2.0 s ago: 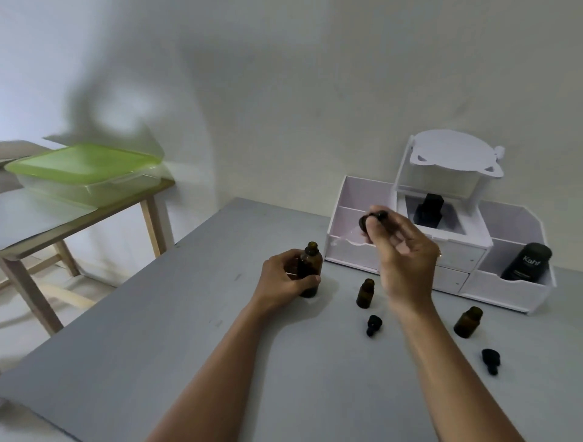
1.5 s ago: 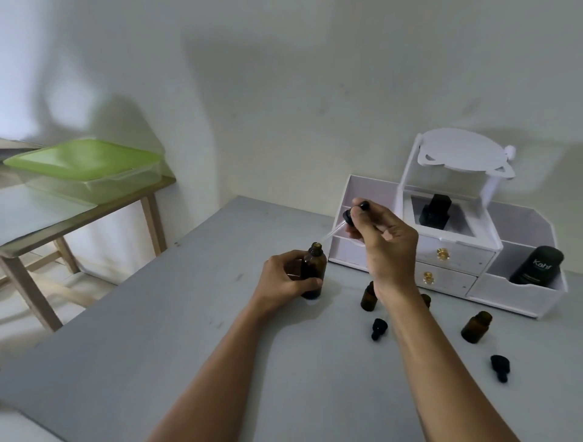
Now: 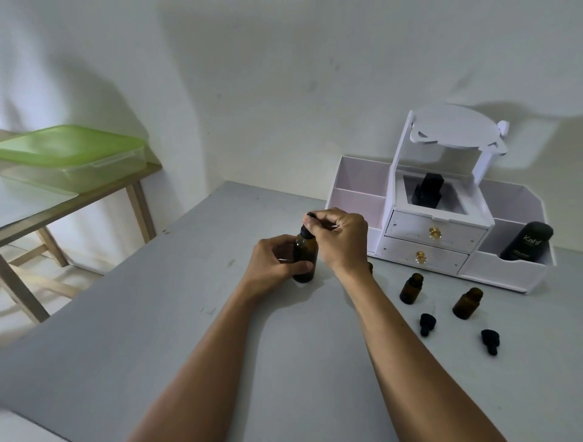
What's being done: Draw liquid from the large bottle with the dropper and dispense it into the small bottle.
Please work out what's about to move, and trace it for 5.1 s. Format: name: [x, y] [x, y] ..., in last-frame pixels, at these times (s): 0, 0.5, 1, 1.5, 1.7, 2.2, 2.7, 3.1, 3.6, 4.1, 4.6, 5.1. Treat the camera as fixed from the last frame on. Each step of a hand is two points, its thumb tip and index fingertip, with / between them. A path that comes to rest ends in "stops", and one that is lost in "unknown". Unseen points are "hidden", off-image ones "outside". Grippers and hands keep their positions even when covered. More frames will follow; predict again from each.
large glass dropper with black cap: [308, 231] [316, 205] [377, 174] [399, 212] [397, 217] [392, 218] [386, 222] [386, 223] [395, 192] [348, 186] [313, 210] [308, 230]
left hand: [308, 266]/[308, 247] [310, 267]/[308, 236] [345, 253]/[340, 239] [371, 283]/[356, 256] [365, 284]/[363, 265] [360, 283]/[361, 265] [361, 283]/[362, 266] [361, 282]/[363, 263] [354, 268]/[349, 253] [304, 256]/[297, 230] [305, 264]/[306, 239] [306, 263]/[305, 239]
right hand: [308, 217]/[307, 218] [318, 192]/[316, 194] [383, 157]/[381, 153] [401, 199]/[399, 198] [399, 201]/[399, 201] [392, 203]/[392, 202] [388, 210]/[388, 207] [386, 211]/[384, 208] [400, 177]/[401, 175] [353, 175]/[354, 172] [312, 200]/[311, 200] [305, 215]/[305, 217]

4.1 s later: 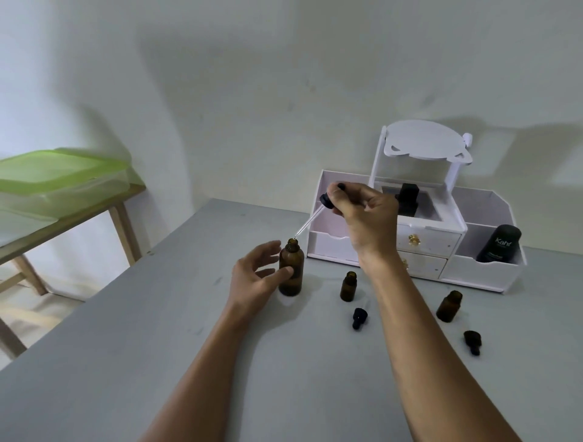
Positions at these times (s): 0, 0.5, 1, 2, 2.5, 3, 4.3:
large glass dropper with black cap: [327, 200] [295, 224] [292, 244] [322, 175] [375, 214] [368, 227] [362, 199]
left hand: [289, 270]/[282, 244] [291, 278]/[291, 253] [291, 277]/[290, 253] [293, 249]/[285, 238] [354, 286]/[339, 258] [346, 291]/[346, 273] [327, 270]/[325, 258]
right hand: [331, 189]/[332, 187] [293, 214]/[293, 214] [288, 230]/[289, 231] [324, 161]/[325, 156] [373, 200]/[374, 197] [366, 215]/[367, 213] [364, 183]/[366, 184]

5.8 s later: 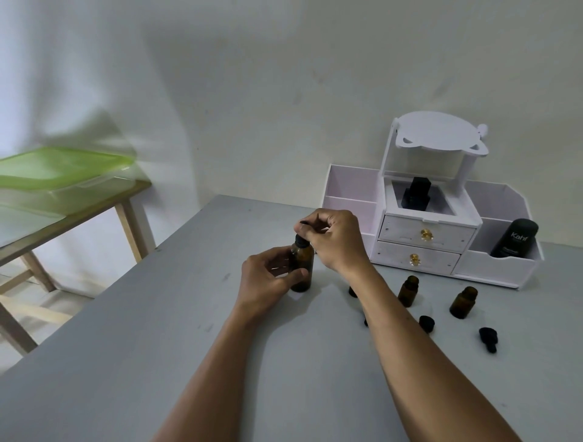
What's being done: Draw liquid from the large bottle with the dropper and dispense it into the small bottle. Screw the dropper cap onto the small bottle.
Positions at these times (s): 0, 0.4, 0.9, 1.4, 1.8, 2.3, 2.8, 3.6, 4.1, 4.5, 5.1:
large glass dropper with black cap: [302, 241] [304, 217] [376, 176] [384, 215] [379, 222] [375, 226] [379, 218] [338, 197] [306, 228] [303, 240] [303, 238]
left hand: [302, 272]/[296, 248] [307, 270]/[298, 246] [350, 263]/[343, 244] [369, 286]/[353, 261] [359, 286]/[358, 269] [359, 286]/[358, 268] [361, 286]/[346, 257] [307, 267]/[302, 248] [304, 267]/[298, 248] [303, 258]/[291, 238] [346, 279]/[347, 259]
right hand: [298, 225]/[298, 229] [300, 205]/[300, 206] [378, 158]/[379, 153] [383, 200]/[385, 197] [377, 210]/[379, 207] [374, 213]/[374, 212] [379, 204]/[379, 203] [343, 182]/[343, 181] [306, 217]/[305, 210] [306, 229]/[308, 214] [390, 319]/[359, 311]

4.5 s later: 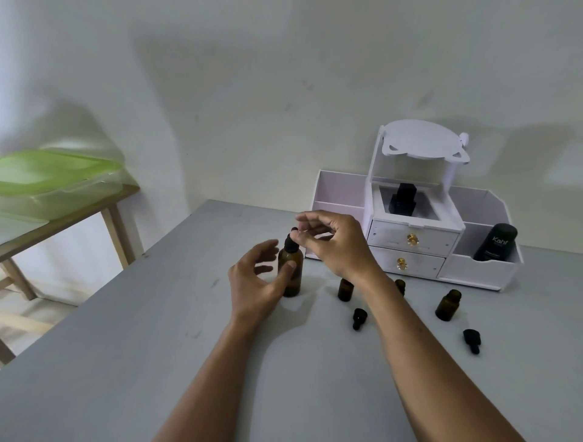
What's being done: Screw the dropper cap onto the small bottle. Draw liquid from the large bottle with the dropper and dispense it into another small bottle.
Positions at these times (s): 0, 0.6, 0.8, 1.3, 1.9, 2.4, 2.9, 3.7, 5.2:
small black dropper cap: [360, 316] [360, 316] [363, 313] [360, 252] [349, 270] [348, 272] [349, 272] [349, 272] hidden
left hand: [291, 263]/[280, 243] [334, 283]/[335, 263] [339, 285]/[334, 261] [348, 292]/[343, 270] [345, 291]/[349, 278] [345, 291]/[348, 273] [346, 291]/[347, 273] [345, 293]/[341, 270] [295, 274]/[289, 254]
right hand: [294, 233]/[296, 219] [376, 322]/[347, 315] [368, 323]/[351, 316] [359, 256]/[359, 248] [345, 273]/[346, 253] [347, 271]/[346, 259] [346, 267]/[349, 256] [344, 271]/[345, 258] [288, 232]/[286, 232]

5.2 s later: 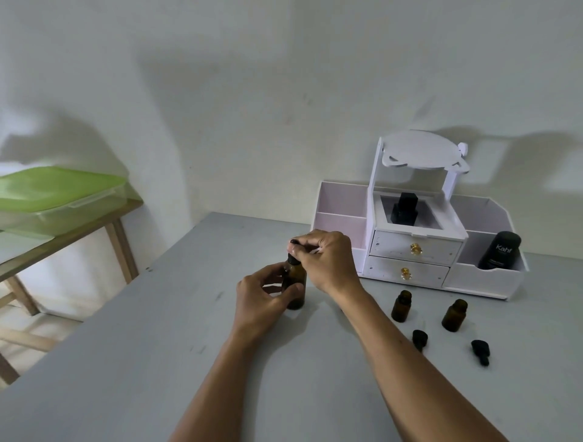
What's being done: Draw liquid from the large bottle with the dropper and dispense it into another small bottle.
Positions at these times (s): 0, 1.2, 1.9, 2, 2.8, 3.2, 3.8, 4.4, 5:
large glass dropper with black cap: [294, 257] [437, 232] [422, 245] [421, 245] [421, 243] [405, 206] [326, 218] [295, 252] [296, 256]
left hand: [299, 287]/[292, 266] [415, 314]/[390, 281] [407, 312]/[404, 295] [406, 311]/[405, 295] [407, 312]/[391, 285] [328, 269]/[324, 253] [297, 292]/[293, 265] stops
right hand: [291, 245]/[289, 244] [438, 218]/[438, 213] [424, 232]/[423, 229] [423, 232]/[424, 230] [421, 231]/[421, 229] [409, 191]/[410, 189] [330, 209]/[331, 208] [291, 241]/[291, 240] [293, 243]/[293, 246]

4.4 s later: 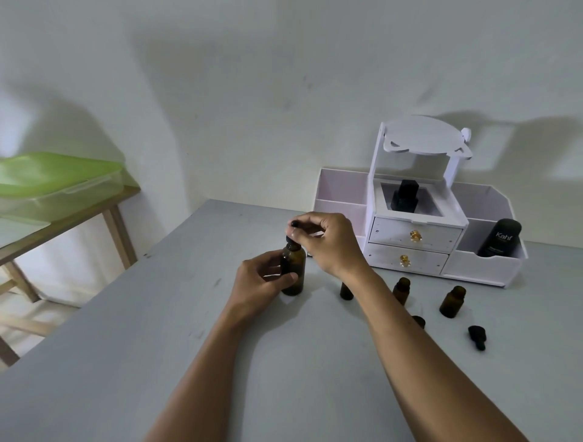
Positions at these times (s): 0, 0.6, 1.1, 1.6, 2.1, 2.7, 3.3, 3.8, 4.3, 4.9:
large glass dropper with black cap: [293, 239] [294, 243] [293, 243] [301, 194] [427, 193] [433, 230] [423, 238] [423, 238] [439, 211] [338, 192]
left hand: [292, 277]/[291, 254] [292, 278]/[290, 255] [291, 278]/[289, 254] [291, 262]/[276, 237] [382, 283]/[373, 255] [410, 300]/[391, 273] [405, 298]/[403, 282] [404, 299]/[403, 282] [403, 300]/[385, 265] [281, 258]/[271, 241]
right hand: [289, 228]/[289, 227] [291, 230]/[291, 233] [291, 229]/[290, 233] [299, 181]/[299, 181] [430, 175]/[430, 171] [431, 217]/[433, 213] [423, 224]/[425, 222] [421, 224]/[423, 221] [442, 196]/[444, 192] [344, 178]/[345, 177]

